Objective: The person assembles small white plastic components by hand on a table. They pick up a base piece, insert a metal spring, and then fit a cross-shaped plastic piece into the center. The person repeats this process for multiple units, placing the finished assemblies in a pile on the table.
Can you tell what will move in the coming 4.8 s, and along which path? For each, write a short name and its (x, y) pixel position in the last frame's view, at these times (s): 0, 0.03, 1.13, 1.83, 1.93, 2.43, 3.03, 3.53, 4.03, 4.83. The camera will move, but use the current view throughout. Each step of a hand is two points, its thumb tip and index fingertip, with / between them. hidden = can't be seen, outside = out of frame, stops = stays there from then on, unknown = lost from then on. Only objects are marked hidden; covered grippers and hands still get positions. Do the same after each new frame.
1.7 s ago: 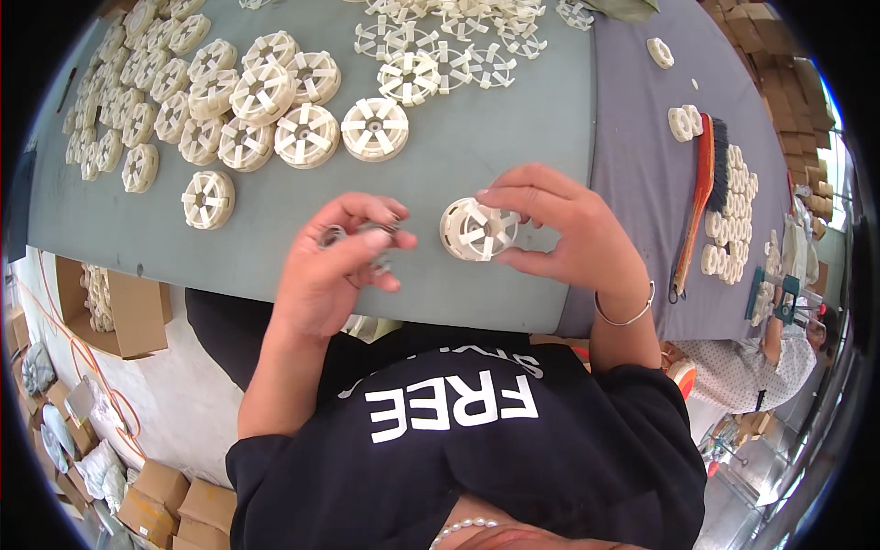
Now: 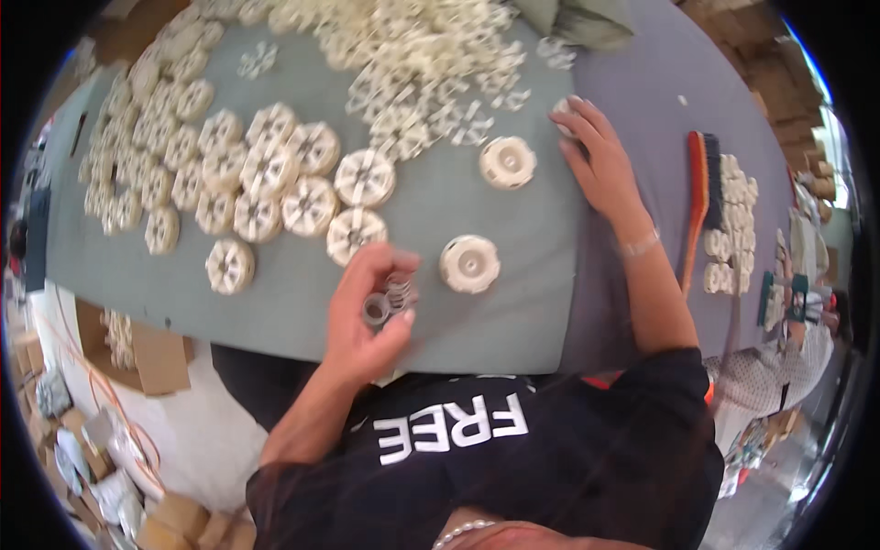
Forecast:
round white plastic base: (470, 263) (470, 263) (470, 263) (470, 263) (470, 263) (470, 263) (469, 262) (462, 272) (471, 274) (465, 293)
round white plastic base: (567, 117) (562, 132) (560, 179) stops
bunch of metal springs: (389, 298) (390, 298) (412, 291) (415, 293) (415, 294) (413, 297) (446, 292) (405, 293) (447, 301) (432, 317)
metal coil spring: hidden hidden (507, 248) (462, 263) (461, 265) (456, 276) stops
metal coil spring: hidden hidden (438, 286) (440, 289) (441, 290) (519, 166) (516, 190) stops
white spoked plastic piece: hidden hidden hidden hidden hidden hidden (488, 115) (559, 213) (555, 282) (611, 238)
white spoked plastic piece: hidden hidden hidden hidden hidden hidden hidden hidden (526, 263) (593, 231)
white spoked plastic piece: hidden hidden hidden hidden hidden (408, 129) (420, 128) (489, 200) (515, 259) (510, 227)
left hand: (421, 311)/(412, 253) (418, 315)/(408, 252) (424, 291)/(432, 270) (431, 301)/(434, 272) (432, 303)/(433, 274) (439, 300)/(447, 278) (470, 298)/(469, 241) (437, 295)/(439, 267) (461, 307)/(452, 249) (465, 328)/(453, 267)
right hand: (569, 138)/(565, 114) (560, 158)/(556, 132) (511, 255)/(504, 234) (483, 269)/(483, 261) (481, 275)/(484, 263) (521, 187)/(524, 171) (501, 122)/(483, 105) (580, 228)/(577, 220) (548, 302)/(553, 250) (616, 266)/(617, 214)

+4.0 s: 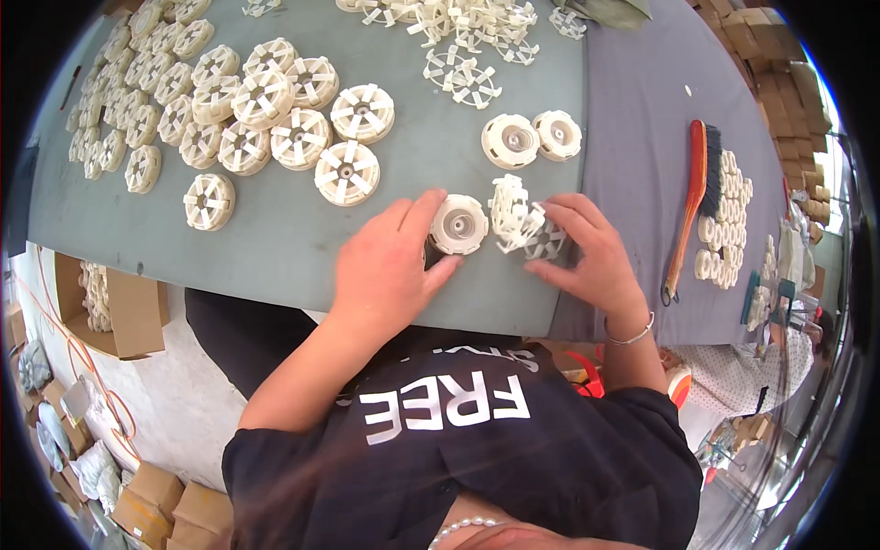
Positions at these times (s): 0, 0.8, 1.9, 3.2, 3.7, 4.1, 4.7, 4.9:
round white plastic base: (458, 224) (451, 244) (480, 293) stops
round white plastic base: (510, 140) (510, 140) (510, 140) (510, 140) (506, 153) (467, 195) stops
bunch of metal springs: (430, 253) (414, 268) (371, 232) (421, 241) (415, 236) (410, 233) stops
metal coil spring: (514, 137) (514, 137) (514, 137) (514, 137) (507, 152) (469, 194) stops
white spoked plastic piece: (545, 239) (604, 200) (494, 240) (482, 293) stops
white spoked plastic piece: (514, 220) (584, 194) (433, 177) (447, 98) stops
white spoked plastic piece: (507, 206) (504, 174) (504, 174) (546, 215) (549, 221) (577, 180) stops
left hand: (445, 260)/(439, 197) (450, 281)/(440, 215) (426, 208)/(428, 208) (454, 240)/(450, 205) (500, 188)/(483, 130) (451, 242)/(433, 164) (432, 244)/(443, 219) (441, 232)/(443, 222)
right hand: (537, 260)/(544, 206) (608, 228)/(612, 175) (502, 272)/(495, 200) (548, 226)/(556, 185) (560, 238)/(557, 196) (558, 240)/(561, 204) (561, 253)/(575, 218) (580, 199)/(602, 157)

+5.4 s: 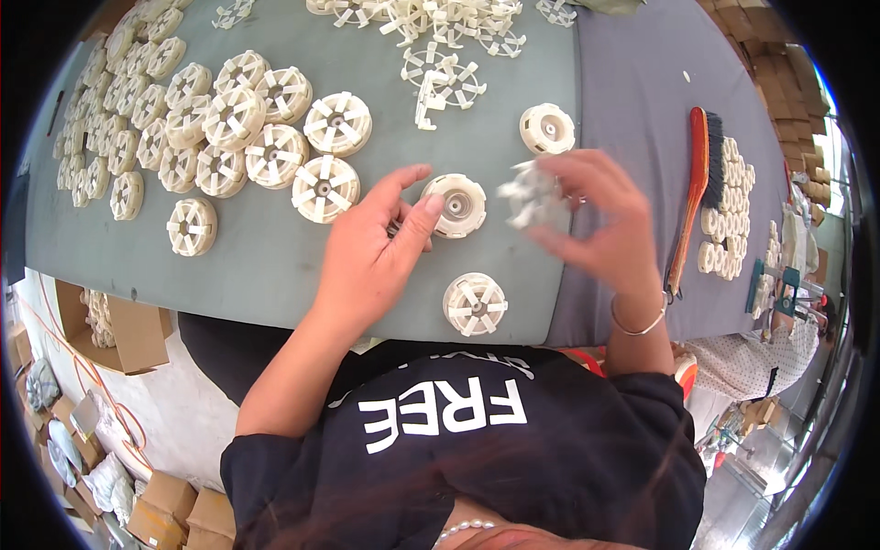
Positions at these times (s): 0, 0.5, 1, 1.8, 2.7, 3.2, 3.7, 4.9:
round white plastic base: (326, 188) (326, 188) (326, 188) (326, 188) (326, 188) (326, 188) (326, 188) (136, 202)
round white plastic base: (474, 304) (474, 304) (474, 304) (472, 293) (330, 113) (330, 113) (330, 113) hidden
round white plastic base: (454, 205) (452, 214) (361, 186) (361, 186) (361, 186) (361, 186) (361, 186) (186, 178)
round white plastic base: (547, 129) (547, 129) (547, 129) (544, 127) (467, 245) (468, 246) (456, 251) hidden
bunch of metal springs: (396, 228) (412, 237) (431, 260) hidden hidden hidden hidden hidden
white spoked plastic piece: (325, 187) (325, 187) (325, 187) (325, 187) (325, 187) (325, 187) (325, 187) (135, 201)
white spoked plastic piece: (476, 304) (476, 304) (476, 304) (475, 293) (330, 110) (330, 110) (330, 110) hidden
white spoked plastic piece: (533, 197) (452, 212) (361, 183) (361, 183) (361, 183) (361, 183) (361, 183) (186, 177)
white spoked plastic piece: (531, 201) (578, 179) (578, 179) (578, 179) (578, 179) (521, 218) (447, 255) hidden
left hand: (446, 209)/(426, 180) (443, 232)/(440, 181) (423, 213)/(449, 174) (468, 324)/(485, 259) (457, 285)/(463, 214) (468, 278)/(469, 216) (435, 266)/(466, 204) (179, 202)/(98, 182)
right hand: (537, 223)/(544, 164) (464, 238)/(467, 186) (448, 283)/(442, 237) (547, 136)/(554, 103) (558, 211)/(564, 205) (535, 247)/(531, 193) (472, 277)/(464, 229) (211, 203)/(169, 119)

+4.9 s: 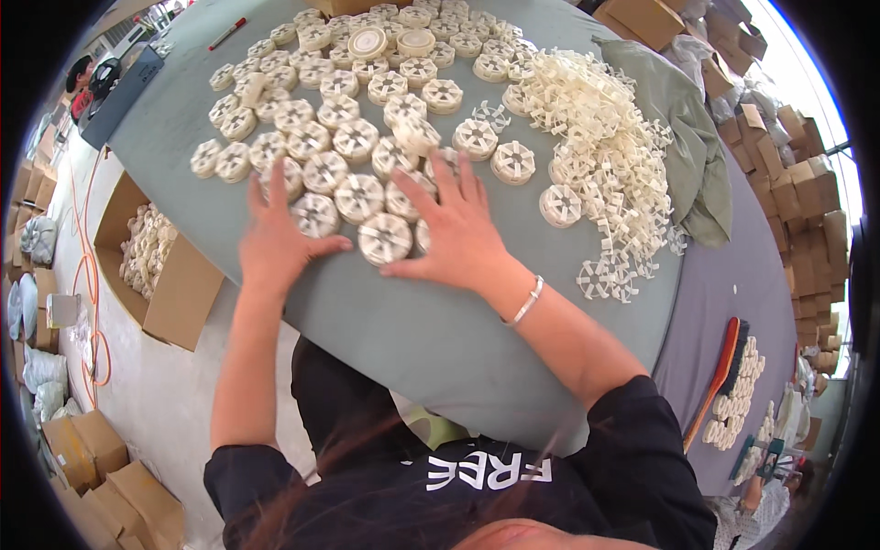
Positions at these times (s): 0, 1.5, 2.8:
left hand: (349, 246)/(273, 158) (526, 233)/(523, 185) (525, 239)/(516, 193)
right hand: (389, 272)/(397, 173) (612, 219)/(609, 190) (618, 198)/(622, 184)

